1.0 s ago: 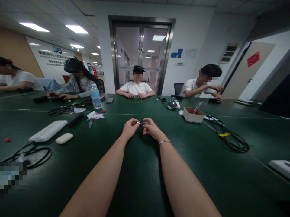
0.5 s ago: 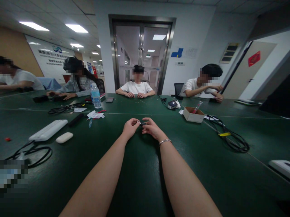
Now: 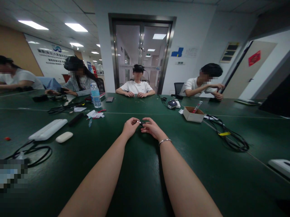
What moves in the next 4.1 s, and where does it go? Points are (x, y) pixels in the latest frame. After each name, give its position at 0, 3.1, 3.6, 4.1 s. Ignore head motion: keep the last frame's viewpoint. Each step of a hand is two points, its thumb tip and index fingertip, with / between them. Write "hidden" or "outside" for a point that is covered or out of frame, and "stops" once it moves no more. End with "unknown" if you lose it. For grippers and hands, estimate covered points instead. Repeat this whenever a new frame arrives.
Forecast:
right hand: (142, 124)/(143, 120) (140, 125)/(140, 125) (141, 125)/(140, 125) (141, 124)/(140, 123)

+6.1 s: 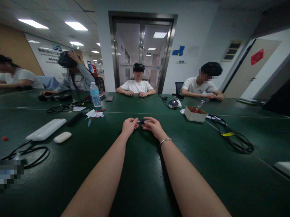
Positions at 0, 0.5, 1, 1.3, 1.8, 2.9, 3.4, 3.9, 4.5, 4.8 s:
left hand: (138, 118)/(137, 122) (138, 118)/(137, 124) (137, 119)/(136, 125) (137, 118)/(136, 125) (136, 118)/(136, 125) (137, 119)/(137, 122) (138, 120)/(136, 116) (137, 121)/(138, 117) stops

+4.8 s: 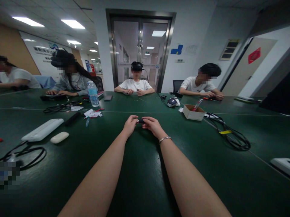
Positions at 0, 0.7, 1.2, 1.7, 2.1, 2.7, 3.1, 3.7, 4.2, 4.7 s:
right hand: (142, 120)/(142, 118) (143, 120)/(142, 118) (143, 121)/(142, 118) (143, 120)/(144, 118) (144, 121)/(144, 115) (143, 120)/(145, 114) (142, 121)/(146, 113) (142, 120)/(146, 115) (142, 121)/(146, 114) (143, 120)/(145, 117)

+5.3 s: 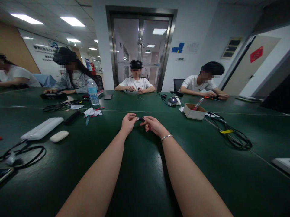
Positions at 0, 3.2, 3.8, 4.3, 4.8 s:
left hand: (137, 118)/(136, 116) (138, 120)/(138, 119) (135, 118)/(135, 116) (136, 116)/(135, 122) (134, 115)/(133, 124)
right hand: (144, 118)/(143, 118) (178, 138)/(174, 131) (138, 121)/(137, 120) (141, 119)/(141, 116) (140, 121)/(140, 117)

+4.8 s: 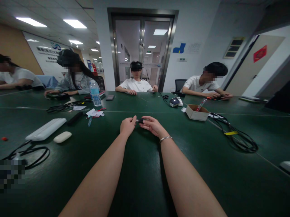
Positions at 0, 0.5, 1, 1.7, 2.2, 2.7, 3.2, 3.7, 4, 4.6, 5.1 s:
left hand: (136, 116)/(136, 125) (135, 116)/(135, 126) (135, 116)/(135, 125) (136, 116)/(136, 125) (138, 117)/(137, 122) (138, 118)/(139, 118) stops

